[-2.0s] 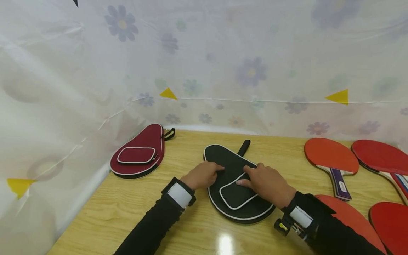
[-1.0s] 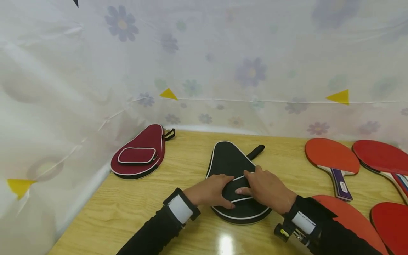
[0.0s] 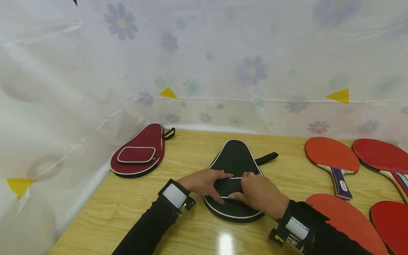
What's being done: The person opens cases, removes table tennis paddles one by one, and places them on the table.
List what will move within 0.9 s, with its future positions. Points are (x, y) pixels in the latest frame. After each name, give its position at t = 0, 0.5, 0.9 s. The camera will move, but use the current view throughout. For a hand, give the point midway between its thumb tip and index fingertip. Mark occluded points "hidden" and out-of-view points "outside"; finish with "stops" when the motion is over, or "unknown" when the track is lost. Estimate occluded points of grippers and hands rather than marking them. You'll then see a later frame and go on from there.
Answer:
left hand: (230, 188) (232, 191) (236, 200)
right hand: (240, 192) (240, 188) (238, 201)

